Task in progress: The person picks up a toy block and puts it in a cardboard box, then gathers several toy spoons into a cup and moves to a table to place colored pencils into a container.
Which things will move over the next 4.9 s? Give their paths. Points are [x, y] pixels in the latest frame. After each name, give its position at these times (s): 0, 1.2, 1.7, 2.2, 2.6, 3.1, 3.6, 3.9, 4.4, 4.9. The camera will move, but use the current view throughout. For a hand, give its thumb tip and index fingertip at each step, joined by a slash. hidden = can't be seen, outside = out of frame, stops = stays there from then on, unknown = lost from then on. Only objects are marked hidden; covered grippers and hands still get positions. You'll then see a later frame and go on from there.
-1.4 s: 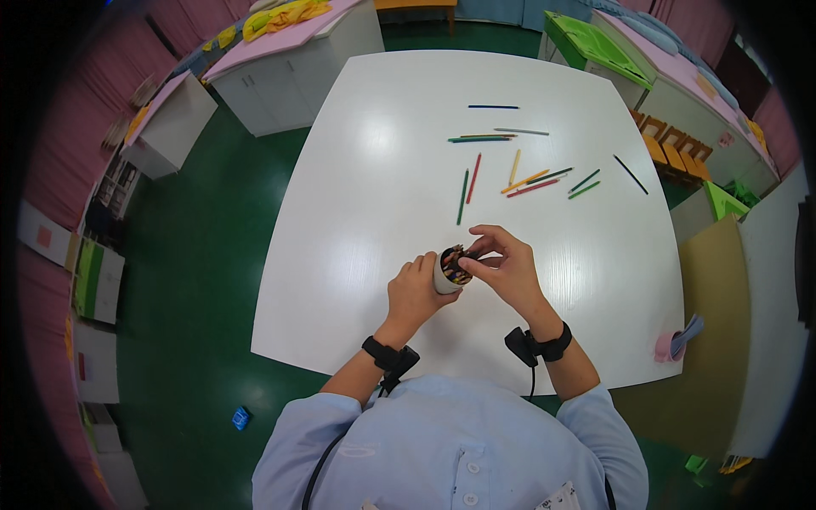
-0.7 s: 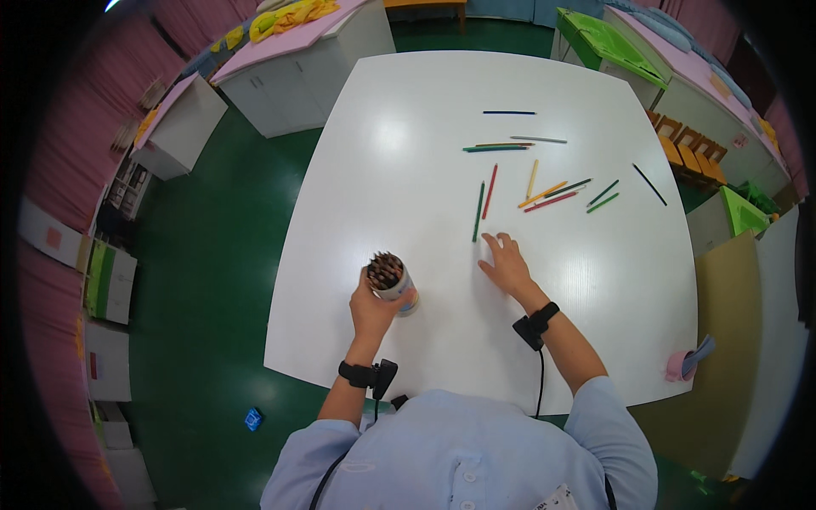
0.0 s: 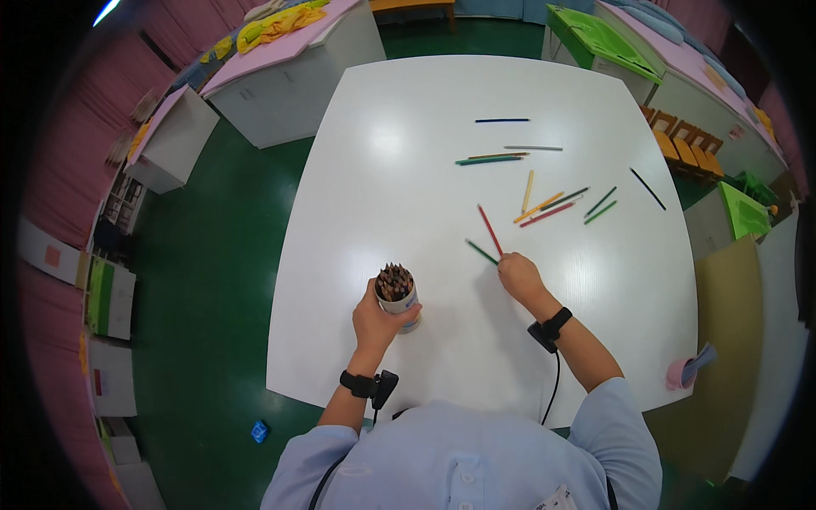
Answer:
cylindrical pencil container: [398, 296] [441, 302] [440, 305] [396, 295] [400, 299] [418, 298] [415, 311] [415, 306] [413, 307] [416, 298]
red and green pencil pair: [490, 244] [494, 311] [438, 322] hidden hidden hidden hidden hidden hidden hidden
bunch of orange, red, white and dark pencils: [549, 208] [549, 208] [549, 208] [549, 208] [556, 207] [563, 238] [563, 221] [547, 266] [529, 305] [529, 295]
left hand: [419, 307]/[391, 285] [464, 319]/[439, 291] [464, 322]/[436, 295] [418, 314]/[389, 292] [418, 308]/[395, 284] [439, 318]/[416, 287] [436, 324]/[412, 294] [432, 319]/[409, 293] [435, 319]/[411, 293] [442, 318]/[416, 288]
right hand: [501, 273]/[502, 270] [482, 303]/[480, 302] [441, 323]/[441, 305] [530, 258]/[539, 234] [527, 242]/[524, 224] [540, 257]/[560, 235] [554, 239]/[557, 231] [564, 290]/[557, 291] [525, 315]/[532, 281] [540, 298]/[542, 298]

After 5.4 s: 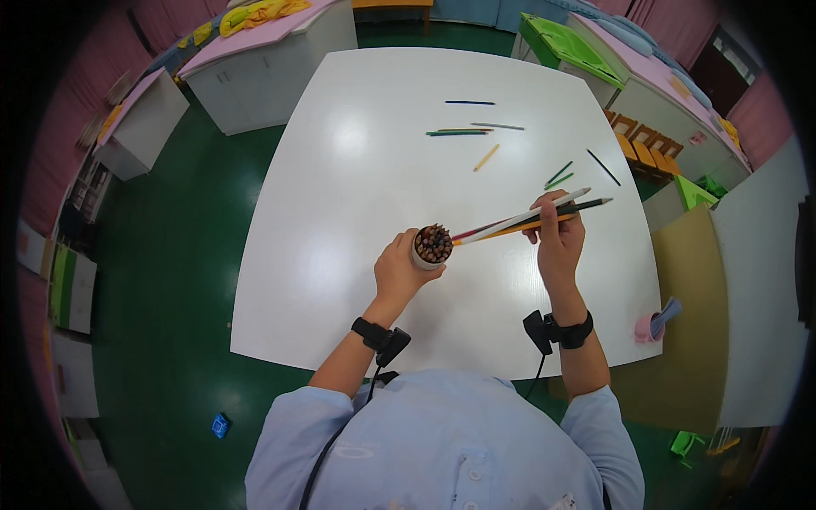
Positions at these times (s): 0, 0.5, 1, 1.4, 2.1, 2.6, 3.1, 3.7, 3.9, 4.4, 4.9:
cylindrical pencil container: [431, 249] [452, 265] [447, 256] [455, 255] [440, 255] [426, 242] [435, 248] [432, 247] [425, 248] [403, 267] [307, 337]
bunch of orange, red, white and dark pencils: [529, 219] [510, 227] [489, 238] [462, 243] hidden hidden hidden hidden hidden hidden hidden
pair of green pencils: [558, 177] [558, 177] [558, 177] [558, 177] [558, 177] [558, 177] [562, 175] [541, 198] [511, 257] [520, 270] [518, 261]
left hand: [441, 268]/[423, 237] [450, 280]/[441, 244] [449, 272]/[436, 239] [452, 273]/[441, 239] [446, 267]/[431, 233] [440, 265]/[422, 237] [444, 268]/[428, 238] [441, 261]/[428, 232] [440, 263]/[424, 234] [425, 286]/[405, 258] [327, 347]/[298, 330]
right hand: [542, 202]/[533, 210] [517, 206]/[512, 211] [482, 233]/[480, 234] [471, 233]/[471, 207] [442, 270]/[434, 228] [547, 218]/[558, 203] [551, 225]/[550, 196] [549, 234]/[546, 236] [538, 269]/[534, 265] [511, 283]/[547, 272] [526, 254]/[530, 260]

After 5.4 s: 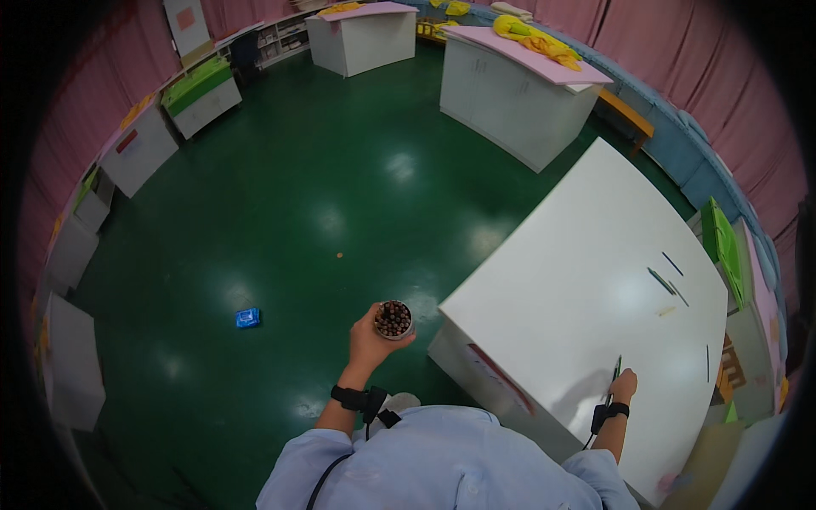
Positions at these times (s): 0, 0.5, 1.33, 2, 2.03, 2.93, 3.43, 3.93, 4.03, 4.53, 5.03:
cylindrical pencil container: [393, 321] [316, 260] [401, 128] [486, 108] [489, 107] [578, 116] [623, 143] [670, 182] [678, 190] [701, 236] [708, 267]
pair of green pencils: [616, 376] [558, 308] [431, 95] [502, 74] [506, 72] [587, 90] [631, 130] hidden hidden hidden hidden
left hand: [414, 338]/[390, 311] [331, 281]/[314, 261] [396, 138]/[401, 124] [479, 113]/[490, 107] [483, 111]/[494, 106] [569, 114]/[583, 119] [616, 140]/[627, 146] [663, 177]/[672, 185] [671, 184]/[680, 193] [695, 229]/[702, 241] [704, 255]/[708, 270]
right hand: [617, 381]/[621, 380] [553, 343]/[564, 343] [433, 106]/[435, 109] [495, 87]/[500, 87] [499, 86]/[504, 86] [580, 104]/[588, 107] [626, 146]/[628, 154] [633, 210]/[629, 218] [631, 218]/[626, 227] [637, 275]/[637, 279] [660, 268]/[659, 274]

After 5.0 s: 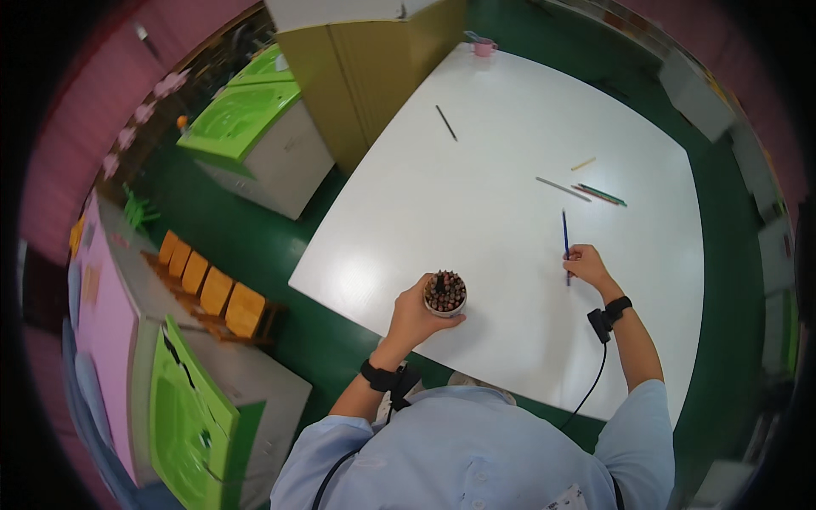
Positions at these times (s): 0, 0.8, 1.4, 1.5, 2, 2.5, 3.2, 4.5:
cylindrical pencil container: [445, 293] [433, 278] [470, 233] [474, 228] [478, 225] stops
blue pencil: [566, 246] [465, 256] [478, 243] [478, 243] [500, 256] [525, 144] [479, 100] hidden
left hand: [464, 317]/[446, 285] [444, 309]/[447, 270] [474, 267]/[472, 232] [479, 262]/[476, 227] [483, 259]/[478, 224] [483, 259]/[478, 225] [484, 258]/[480, 225] [446, 146]/[464, 142]
right hand: [568, 267]/[567, 258] [445, 281]/[458, 252] [518, 286]/[537, 254] [501, 286]/[520, 265] [512, 298]/[518, 286] [586, 215]/[586, 212] [537, 186]/[540, 184] [540, 219]/[551, 199]

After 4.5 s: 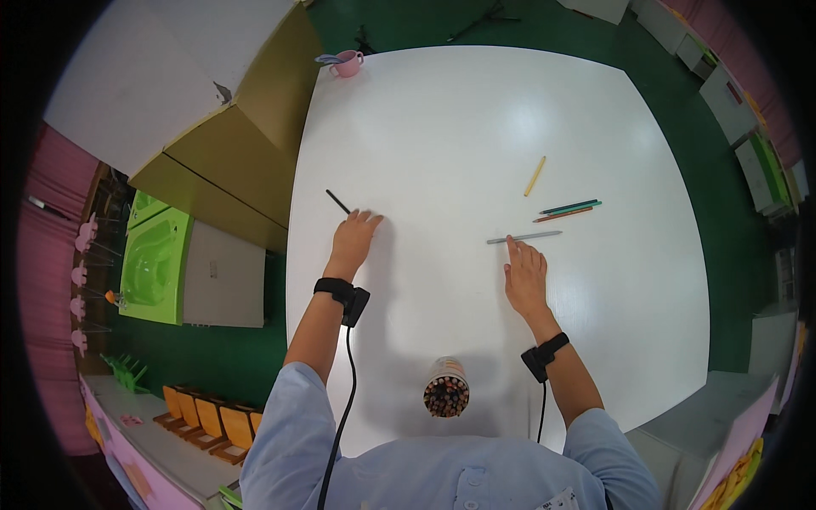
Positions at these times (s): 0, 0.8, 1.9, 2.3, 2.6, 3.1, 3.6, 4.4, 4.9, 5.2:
cylindrical pencil container: [446, 389] [446, 389] [446, 389] [446, 389] [446, 389] [446, 389] [416, 371] [401, 355] [403, 361] [406, 372]
black pencil: [342, 205] [354, 309] [423, 393] [441, 389] [437, 376] hidden hidden hidden hidden hidden
gray pencil: [524, 237] [553, 314] [477, 352] [466, 348] hidden hidden hidden hidden hidden hidden
left hand: [362, 232]/[379, 215] [358, 305]/[351, 303] [425, 368]/[418, 363] [438, 373]/[437, 366] [435, 369]/[435, 360] [445, 418]/[447, 349] [424, 390]/[427, 348] [415, 376]/[411, 334] [419, 379]/[414, 337] [420, 388]/[416, 345]
right hand: [507, 266]/[511, 238] [547, 320]/[559, 284] [466, 374]/[474, 345] [464, 368]/[463, 358] [495, 321]/[493, 301] [554, 270]/[567, 248] [551, 252]/[554, 221] [564, 240]/[557, 215] [567, 242]/[565, 223] [570, 235]/[554, 198]

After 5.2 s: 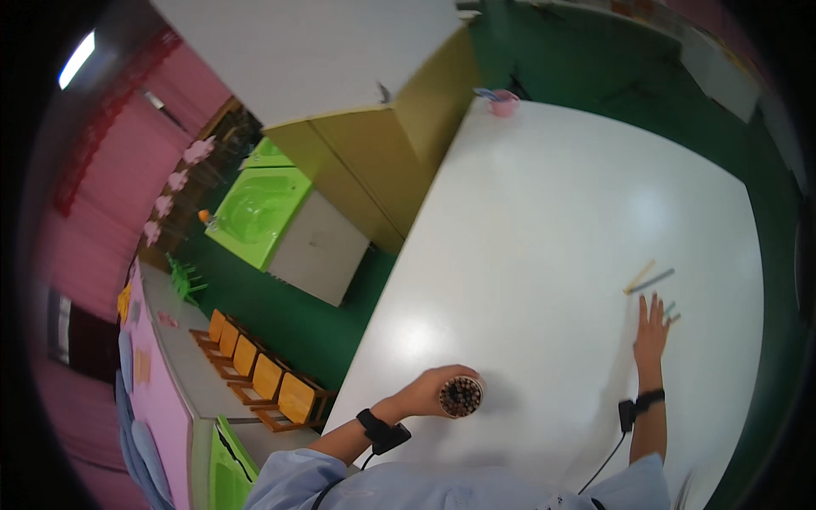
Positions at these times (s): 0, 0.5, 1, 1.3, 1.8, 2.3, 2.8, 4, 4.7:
cylindrical pencil container: [460, 395] [460, 390] [462, 395] [488, 400] [577, 504] outside hidden hidden hidden
bunch of blue, brown and green pencils: [659, 297] [649, 292] [655, 317] [666, 350] hidden hidden hidden hidden hidden
left hand: [464, 414]/[479, 376] [460, 414]/[476, 375] [464, 414]/[480, 375] [489, 415]/[500, 379] outside/[587, 475] outside unknown
right hand: [648, 326]/[647, 285] [647, 297]/[645, 288] [645, 315]/[648, 312] [659, 312]/[653, 336] outside unknown

